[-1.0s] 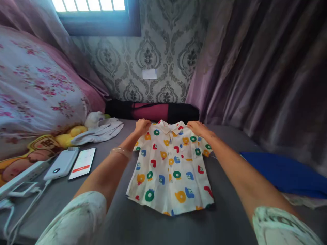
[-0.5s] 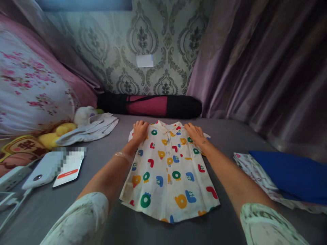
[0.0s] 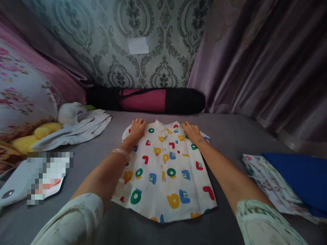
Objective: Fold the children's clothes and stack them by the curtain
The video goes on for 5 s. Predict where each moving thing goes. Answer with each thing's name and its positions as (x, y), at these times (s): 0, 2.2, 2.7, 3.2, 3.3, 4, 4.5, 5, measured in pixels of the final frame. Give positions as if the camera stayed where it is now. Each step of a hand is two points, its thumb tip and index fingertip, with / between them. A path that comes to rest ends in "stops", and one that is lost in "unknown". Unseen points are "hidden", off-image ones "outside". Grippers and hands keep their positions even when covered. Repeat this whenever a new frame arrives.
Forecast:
left hand: (144, 125)/(146, 125) (125, 130)/(124, 130) (148, 130)/(150, 127) (140, 134)/(139, 129) (137, 135)/(136, 130) (157, 176)/(158, 160) (127, 176)/(126, 161) (123, 187)/(115, 188)
right hand: (186, 127)/(183, 127) (202, 133)/(202, 134) (181, 131)/(183, 127) (190, 135)/(190, 130) (191, 135)/(191, 130) (167, 172)/(168, 157) (195, 173)/(193, 160) (204, 183)/(207, 184)

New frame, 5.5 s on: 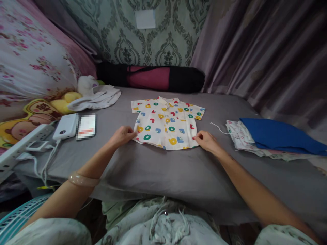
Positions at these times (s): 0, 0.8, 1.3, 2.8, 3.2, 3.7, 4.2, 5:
left hand: (138, 133)/(133, 135) (141, 128)/(141, 122) (161, 143)/(162, 132) (175, 127)/(176, 122) (192, 122)/(195, 118) (205, 116)/(202, 114) (204, 112)/(204, 113) (186, 97)/(186, 97)
right hand: (194, 137)/(197, 140) (192, 127)/(190, 128) (172, 143)/(174, 128) (186, 130)/(189, 122) (186, 133)/(188, 125) (197, 132)/(198, 133) (198, 133)/(196, 133) (190, 136)/(191, 128)

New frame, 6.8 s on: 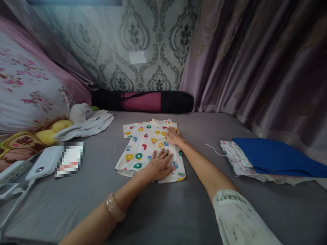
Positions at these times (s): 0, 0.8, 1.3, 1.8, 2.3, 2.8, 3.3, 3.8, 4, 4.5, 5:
left hand: (175, 168)/(174, 155) (173, 164)/(172, 154) (164, 161)/(159, 149) (159, 158)/(154, 147) stops
right hand: (165, 133)/(167, 128) (163, 127)/(165, 123) (164, 125)/(169, 122) (158, 127)/(161, 124) (151, 127)/(152, 121) (148, 124)/(151, 121) (164, 124)/(168, 121) (163, 127)/(165, 122) (160, 130)/(163, 126) (169, 137)/(173, 132) (168, 143)/(172, 135)

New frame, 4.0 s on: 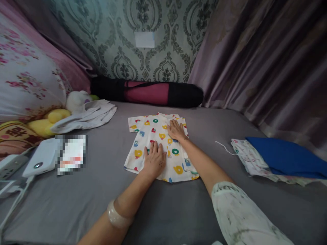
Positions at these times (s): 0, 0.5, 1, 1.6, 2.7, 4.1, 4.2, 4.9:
white child's shirt with colorful letters: (160, 146) (160, 146) (160, 146) (160, 146) (160, 147) (162, 149) (164, 148) (170, 148)
left hand: (165, 152)/(161, 145) (155, 149)/(154, 142) (152, 149)/(151, 146) (149, 150)/(151, 145) (134, 144)/(133, 146) (141, 149)/(141, 149) (145, 148)/(144, 148) (151, 146)/(153, 147)
right hand: (168, 126)/(170, 121) (179, 134)/(181, 128) (179, 139)/(181, 131) (178, 150)/(179, 139) (165, 127)/(167, 123) (150, 119)/(149, 114) (154, 119)/(152, 113) unknown

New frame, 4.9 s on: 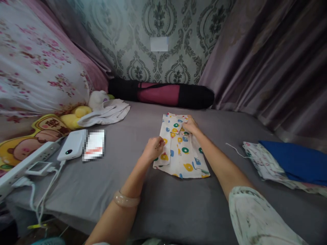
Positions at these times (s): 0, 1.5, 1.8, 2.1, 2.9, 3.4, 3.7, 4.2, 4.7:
left hand: (163, 143)/(164, 144) (171, 152)/(169, 143) (171, 152)/(169, 143) (176, 153)/(171, 142) (178, 155)/(171, 144) (178, 154)/(171, 143) (178, 155)/(170, 143) (160, 142)/(164, 138) (151, 136)/(155, 132)

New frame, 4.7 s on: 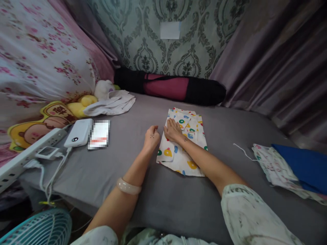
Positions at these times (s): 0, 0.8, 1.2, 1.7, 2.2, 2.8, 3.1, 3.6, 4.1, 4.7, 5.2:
white child's shirt with colorful letters: (184, 142) (184, 142) (184, 142) (184, 142) (189, 144) (188, 142) (187, 142) (187, 133) stops
left hand: (156, 130)/(159, 127) (153, 130)/(157, 126) (152, 130)/(156, 127) (170, 136)/(169, 137) (174, 170)/(172, 160) (164, 161)/(172, 162) (164, 157)/(171, 155) (167, 142)/(164, 146) (165, 141)/(163, 136) (180, 150)/(182, 138) (180, 149)/(179, 139)
right hand: (164, 126)/(168, 119) (160, 136)/(163, 128) (154, 151)/(156, 139) (195, 147)/(190, 143) (202, 174)/(198, 165) (209, 172)/(199, 170) (212, 169)/(200, 161) (206, 150)/(206, 154) (207, 149)/(205, 143) (182, 152)/(181, 138) (182, 151)/(181, 140)

